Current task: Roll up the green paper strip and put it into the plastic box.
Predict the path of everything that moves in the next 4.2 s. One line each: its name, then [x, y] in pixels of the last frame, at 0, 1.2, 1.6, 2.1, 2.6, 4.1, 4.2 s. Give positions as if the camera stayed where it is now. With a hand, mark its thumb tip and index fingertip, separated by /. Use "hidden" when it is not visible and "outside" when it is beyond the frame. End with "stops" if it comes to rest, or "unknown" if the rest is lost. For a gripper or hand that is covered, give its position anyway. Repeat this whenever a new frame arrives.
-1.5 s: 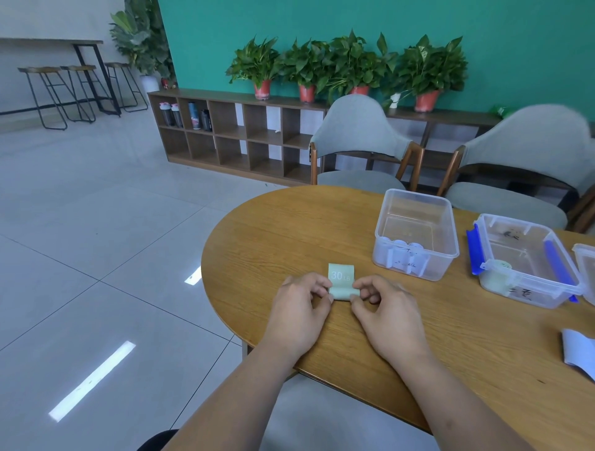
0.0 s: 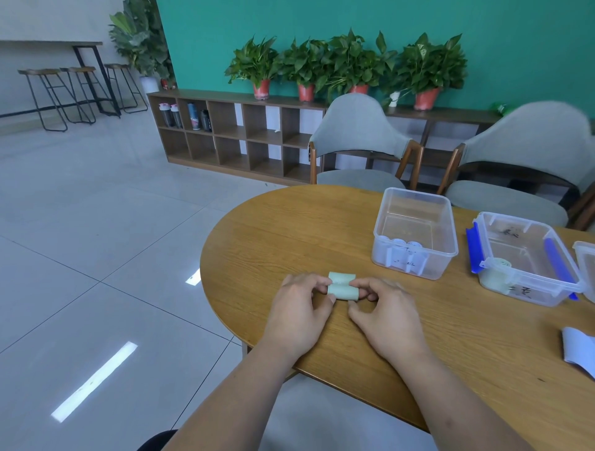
green paper strip: [342, 288] [338, 288] [342, 288] [340, 292] [339, 289] [487, 303] [503, 299]
left hand: [332, 294]/[332, 280] [335, 294]/[334, 277] [336, 289]/[336, 273] [335, 300]/[338, 276] [336, 296]/[337, 288] [500, 292]/[477, 287] [518, 286]/[485, 281]
right hand: [350, 306]/[350, 286] [348, 289]/[349, 276] [348, 292]/[349, 271] [345, 297]/[347, 285] [340, 299]/[346, 290] [493, 309]/[489, 278] [512, 305]/[514, 270]

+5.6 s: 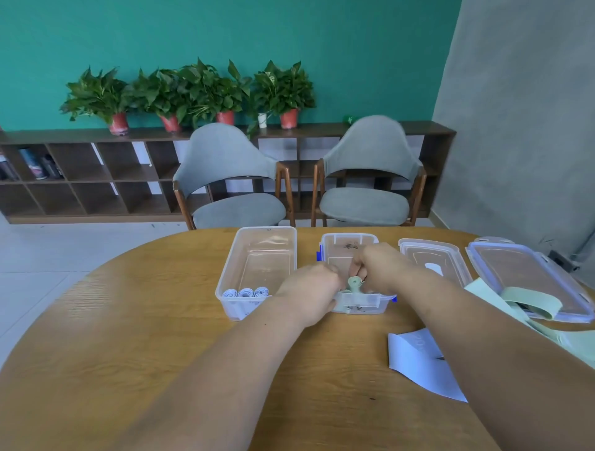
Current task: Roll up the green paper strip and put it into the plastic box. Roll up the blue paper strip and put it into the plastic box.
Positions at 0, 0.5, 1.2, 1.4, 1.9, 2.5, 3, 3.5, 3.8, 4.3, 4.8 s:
blue paper strip: [423, 365] [423, 365] [423, 365] [423, 365] [423, 365] [423, 365] [423, 365] [418, 367] [419, 370] [414, 360] [353, 339]
left hand: [330, 298]/[336, 287] [329, 293]/[333, 284] [336, 299]/[339, 289] [336, 299]/[339, 286] [335, 297]/[340, 281] [369, 308]/[376, 288] [404, 356]/[416, 334] [394, 368]/[410, 341] [395, 373]/[400, 342] [396, 365]/[390, 364] [326, 346]/[318, 350]
right hand: [370, 288]/[356, 281] [358, 287]/[351, 285] [358, 284]/[351, 283] [358, 283]/[350, 280] [363, 277]/[352, 280] [406, 274]/[399, 280] [457, 336]/[444, 332] [452, 376]/[436, 362] [460, 373]/[436, 361] [426, 365]/[423, 358] [390, 347]/[391, 341]

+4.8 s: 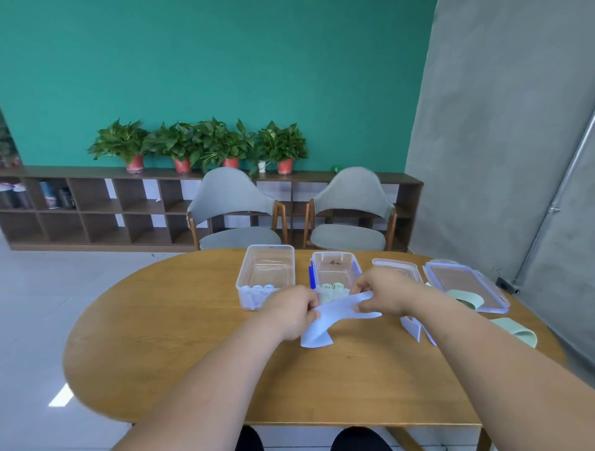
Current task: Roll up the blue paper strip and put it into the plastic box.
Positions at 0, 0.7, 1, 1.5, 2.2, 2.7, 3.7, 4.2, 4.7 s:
blue paper strip: [335, 313] [269, 305] [242, 300] [203, 286] [197, 314] [206, 313] stops
left hand: [316, 311]/[311, 314] [251, 279]/[253, 283] [228, 262]/[226, 263] [189, 240]/[186, 239] [200, 356]/[205, 344] [198, 356]/[210, 343] [189, 358]/[196, 337] [198, 359]/[202, 347] [199, 357]/[201, 349]
right hand: [357, 307]/[357, 303] [262, 278]/[263, 256] [239, 258]/[240, 243] [204, 236]/[201, 224] [214, 356]/[206, 350] [220, 350]/[221, 351] [226, 354]/[216, 338] [217, 355]/[213, 352] [218, 356]/[214, 346]

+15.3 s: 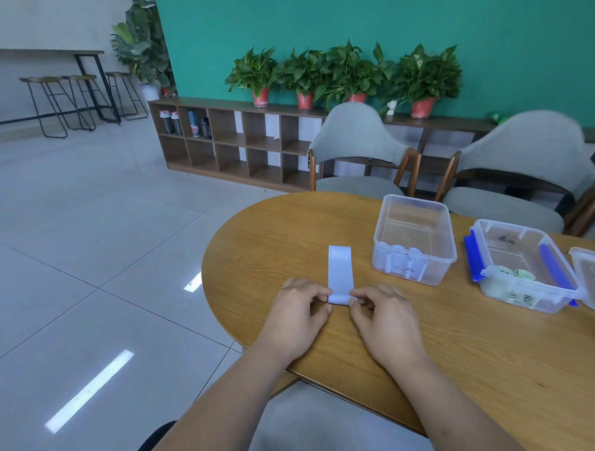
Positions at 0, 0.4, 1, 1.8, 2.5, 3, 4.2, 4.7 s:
blue paper strip: [340, 277] [337, 279] [342, 279] [338, 282] [338, 284] [337, 285] [339, 288] [340, 290]

